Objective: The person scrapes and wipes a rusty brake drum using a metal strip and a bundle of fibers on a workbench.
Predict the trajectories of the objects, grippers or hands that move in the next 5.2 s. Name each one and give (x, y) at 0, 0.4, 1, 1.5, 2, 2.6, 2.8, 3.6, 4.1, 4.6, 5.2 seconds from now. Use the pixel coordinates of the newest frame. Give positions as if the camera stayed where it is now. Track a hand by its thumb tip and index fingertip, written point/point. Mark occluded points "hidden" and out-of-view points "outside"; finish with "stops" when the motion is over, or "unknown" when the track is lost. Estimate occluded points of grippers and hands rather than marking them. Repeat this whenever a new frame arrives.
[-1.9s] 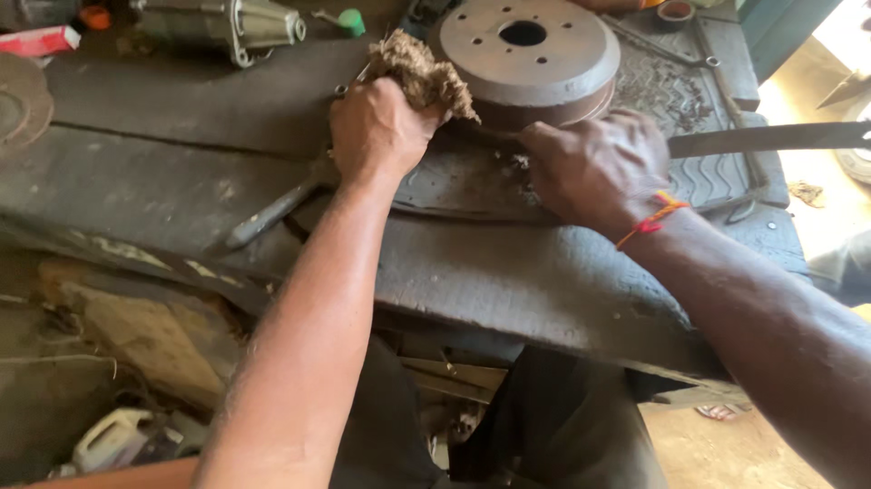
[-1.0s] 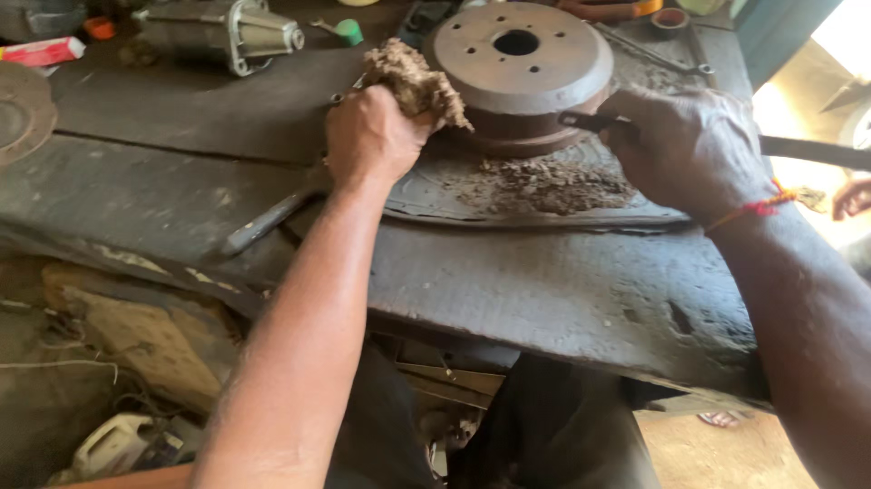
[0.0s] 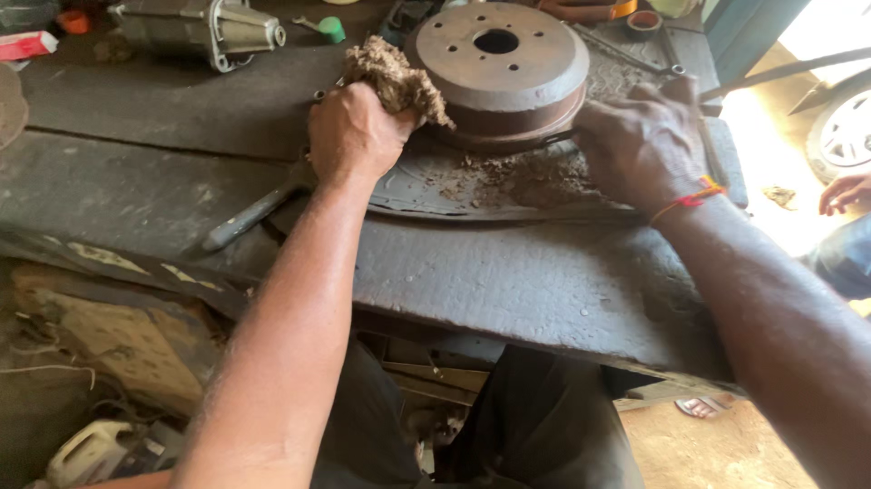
metal hacksaw blade: (714, 94) (718, 95) (695, 96) (697, 107) (697, 103) (752, 144) (749, 142) (629, 138) (676, 133) (633, 139) (621, 125)
brown bundle of fibers: (396, 79) (394, 78) (393, 79) (398, 81) (395, 75) (393, 82) (392, 81) (371, 70) stops
left hand: (415, 106)/(385, 119) (417, 104)/(382, 121) (419, 104)/(384, 120) (420, 107)/(387, 113) (416, 105)/(385, 116) (425, 102)/(384, 113) (420, 105)/(381, 121) (403, 89)/(374, 108) (402, 87)/(370, 114) (404, 90)/(381, 108) (407, 87)/(367, 111)
right hand: (587, 123)/(600, 139) (582, 125)/(588, 131) (563, 131)/(575, 142) (560, 127)/(568, 148) (558, 128)/(562, 135) (605, 127)/(609, 118) (592, 127)/(598, 119) (480, 141)/(495, 146) (545, 138)/(558, 141) (507, 151)/(500, 138) (497, 141)/(485, 123)

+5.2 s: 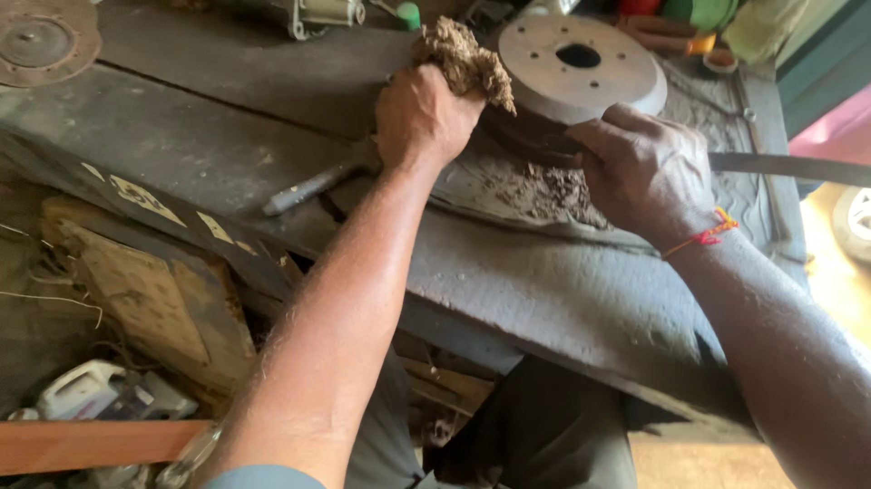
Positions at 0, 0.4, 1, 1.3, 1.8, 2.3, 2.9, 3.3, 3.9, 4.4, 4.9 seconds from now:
metal hacksaw blade: (728, 162) (658, 79) (721, 120) (706, 110) hidden hidden hidden (850, 294) (627, 314) stops
brown bundle of fibers: (463, 61) (449, 55) (451, 56) (450, 58) (452, 59) (453, 67) (452, 65) (414, 50) (549, 117) (465, 113) (583, 149)
left hand: (489, 86)/(442, 102) (475, 74)/(443, 93) (479, 80)/(440, 100) (478, 81)/(440, 98) (477, 82)/(444, 109) (470, 99)/(435, 106) (473, 95)/(437, 103) (446, 72)/(429, 66) (567, 53)/(551, 30) (396, 133)/(389, 129) (415, 151)/(404, 140)
right hand: (578, 155)/(571, 135) (498, 136)/(494, 138) (565, 151)/(531, 149) (564, 161)/(528, 151) (539, 153)/(509, 138) (626, 163)/(599, 157) (697, 163)/(685, 166) (672, 227)/(646, 212) (526, 208)/(601, 68) (438, 210)/(425, 149) (589, 144)/(563, 133)

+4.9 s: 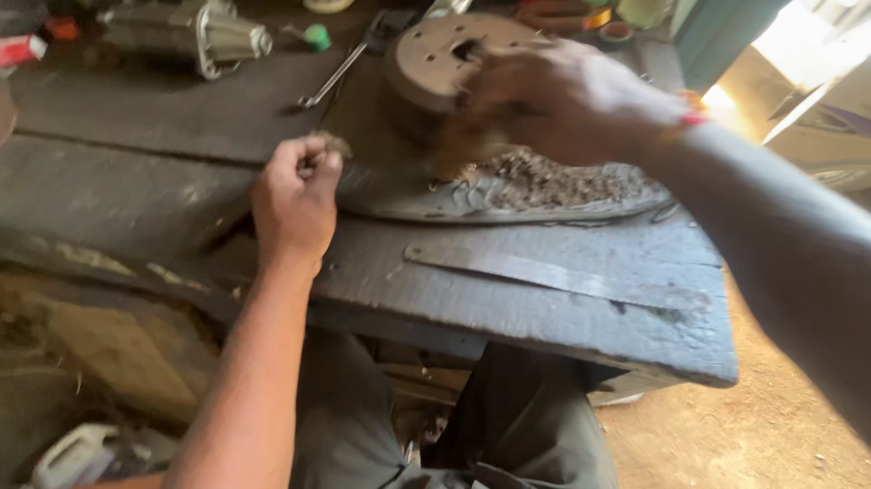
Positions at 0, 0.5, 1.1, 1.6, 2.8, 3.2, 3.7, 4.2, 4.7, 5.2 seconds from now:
brown bundle of fibers: (476, 129) (508, 165) (516, 168) (544, 45) (553, 103) (527, 111) (470, 160) (520, 183) (568, 82) (661, 170)
rusty brake drum: (456, 71) (456, 71) (507, 70) (481, 81) (462, 65) (440, 65) (452, 64) (443, 64) (444, 66) (435, 68)
left hand: (335, 156)/(325, 147) (337, 161)/(324, 150) (523, 80)/(492, 43) (521, 118)/(483, 84) (487, 109)/(457, 67) (472, 103)/(426, 64) (403, 71)/(375, 54) (396, 72)/(371, 58) (394, 75)/(372, 56) (385, 79)/(361, 59)
right hand: (479, 124)/(457, 117) (537, 177)/(500, 171) (541, 193)/(515, 185) (547, 55)/(526, 29) (559, 109)/(538, 115) (527, 117)/(514, 91) (488, 181)/(465, 182) (544, 204)/(513, 195) (568, 109)/(553, 96) (684, 157)/(648, 147)

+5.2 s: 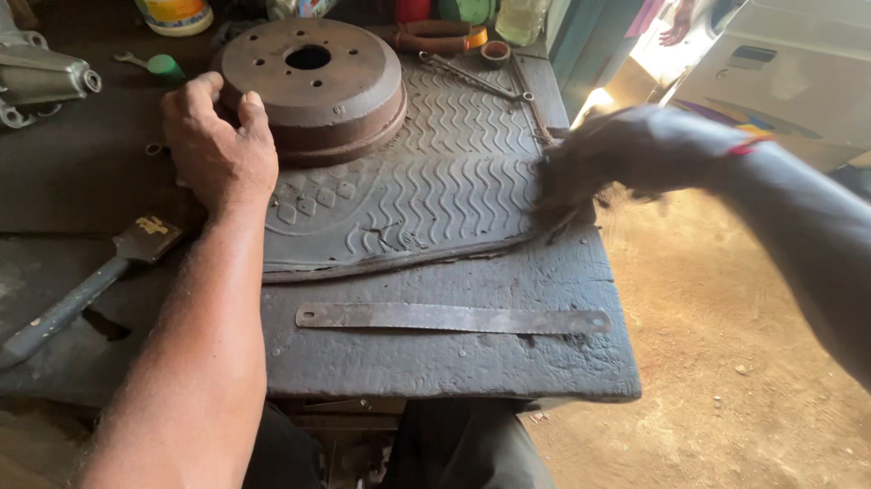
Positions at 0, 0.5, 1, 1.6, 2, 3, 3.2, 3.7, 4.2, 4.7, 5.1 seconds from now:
brown bundle of fibers: (569, 183) (507, 207) (511, 203) (403, 147) (604, 150) (671, 198) (659, 206) (666, 185) (615, 126) (624, 127) (615, 98)
gray patterned rubber mat: (381, 177) (381, 177) (381, 177) (381, 177) (381, 177) (381, 177) (410, 182) (438, 165) (407, 143) (425, 144) (383, 176)
left hand: (253, 103)/(217, 81) (256, 107)/(231, 74) (284, 109)/(263, 73) (307, 111)/(282, 86) (299, 101)/(272, 74) (513, 262)/(475, 247) (542, 242)/(515, 234) (435, 98)/(412, 109) (322, 48)/(312, 65) (398, 57)/(391, 70) (430, 80)/(426, 93)
right hand: (589, 170)/(554, 160) (524, 237)/(501, 227) (548, 218)/(510, 213) (432, 173)/(412, 161) (590, 150)/(556, 144) (670, 179)/(669, 180) (660, 195)/(663, 199) (650, 169)/(632, 168) (607, 136)/(567, 144) (602, 108)/(608, 112) (607, 62)/(588, 50)

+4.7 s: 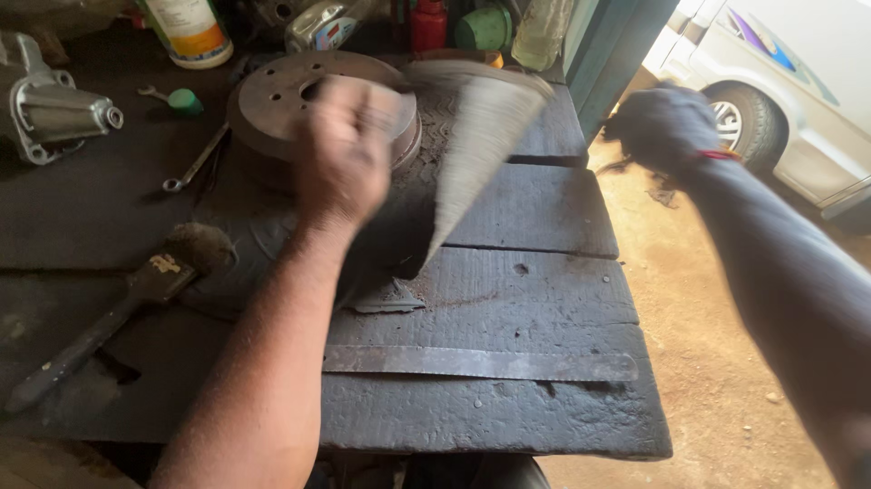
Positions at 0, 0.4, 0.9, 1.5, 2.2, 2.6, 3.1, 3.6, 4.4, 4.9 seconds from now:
brown bundle of fibers: (633, 147) (624, 126) (353, 217) (434, 135) (604, 113) (427, 139) (484, 97) (621, 165) (451, 142) (416, 177)
gray patterned rubber mat: (429, 177) (385, 214) stops
small metal cylinder: hidden hidden (254, 97) (311, 109) (321, 118) (325, 121) (328, 119) (331, 116) (334, 127) (230, 87)
left hand: (398, 96)/(391, 107) (432, 121)/(429, 131) (279, 81)/(259, 63) (333, 102)/(315, 81) (342, 109)/(327, 91) (346, 116)/(329, 97) (348, 116)/(332, 98) (352, 112)/(335, 99) (351, 117)/(334, 102) (256, 64)/(241, 51)
right hand: (609, 129)/(615, 131) (616, 89)/(595, 78) (388, 233)/(346, 225) (444, 161)/(426, 147) (602, 116)/(580, 118) (452, 157)/(421, 145) (500, 125)/(480, 111) (569, 168)/(633, 166) (422, 103)/(417, 92) (409, 187)/(397, 177)

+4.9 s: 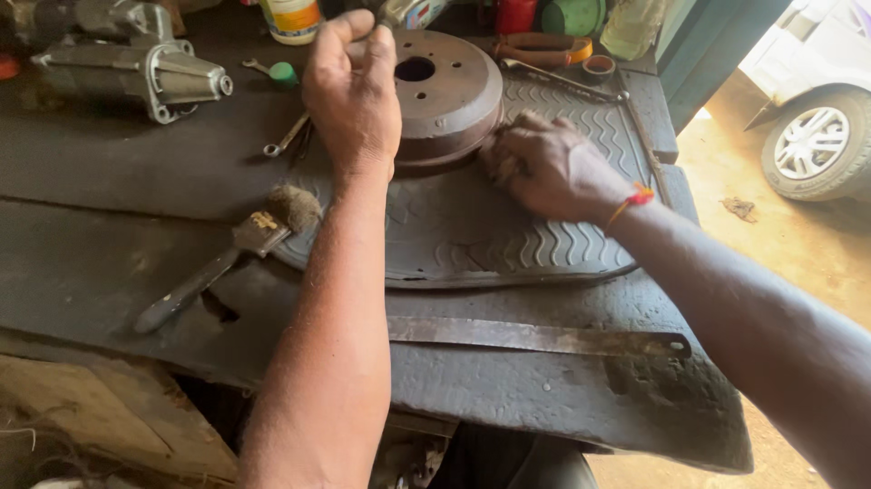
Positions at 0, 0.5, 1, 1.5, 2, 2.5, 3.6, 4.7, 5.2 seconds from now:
metal hacksaw blade: (528, 337) (528, 337) (528, 337) (528, 337) (528, 337) (528, 337) (528, 337) (449, 336) (604, 132)
brown bundle of fibers: (506, 156) (410, 207) (721, 188) (468, 171) (521, 112) (378, 141) (691, 153) (571, 125) (571, 125)
small metal cylinder: (357, 52) (378, 56) (397, 70) (389, 73) (377, 65) (268, 29) (379, 49) (374, 67) (391, 62)
left hand: (384, 32)/(370, 19) (402, 45)/(386, 23) (420, 61)/(407, 36) (413, 65)/(397, 42) (402, 59)/(375, 37) (280, 17)/(253, 0) (399, 50)/(376, 17) (397, 67)/(375, 35) (413, 63)/(394, 34)
right hand: (499, 164)/(487, 154) (406, 229)/(382, 190) (718, 196)/(710, 185) (480, 222)/(455, 159) (506, 126)/(533, 68) (378, 188)/(354, 142) (671, 175)/(660, 144) (452, 364)/(473, 317) (587, 155)/(590, 135)

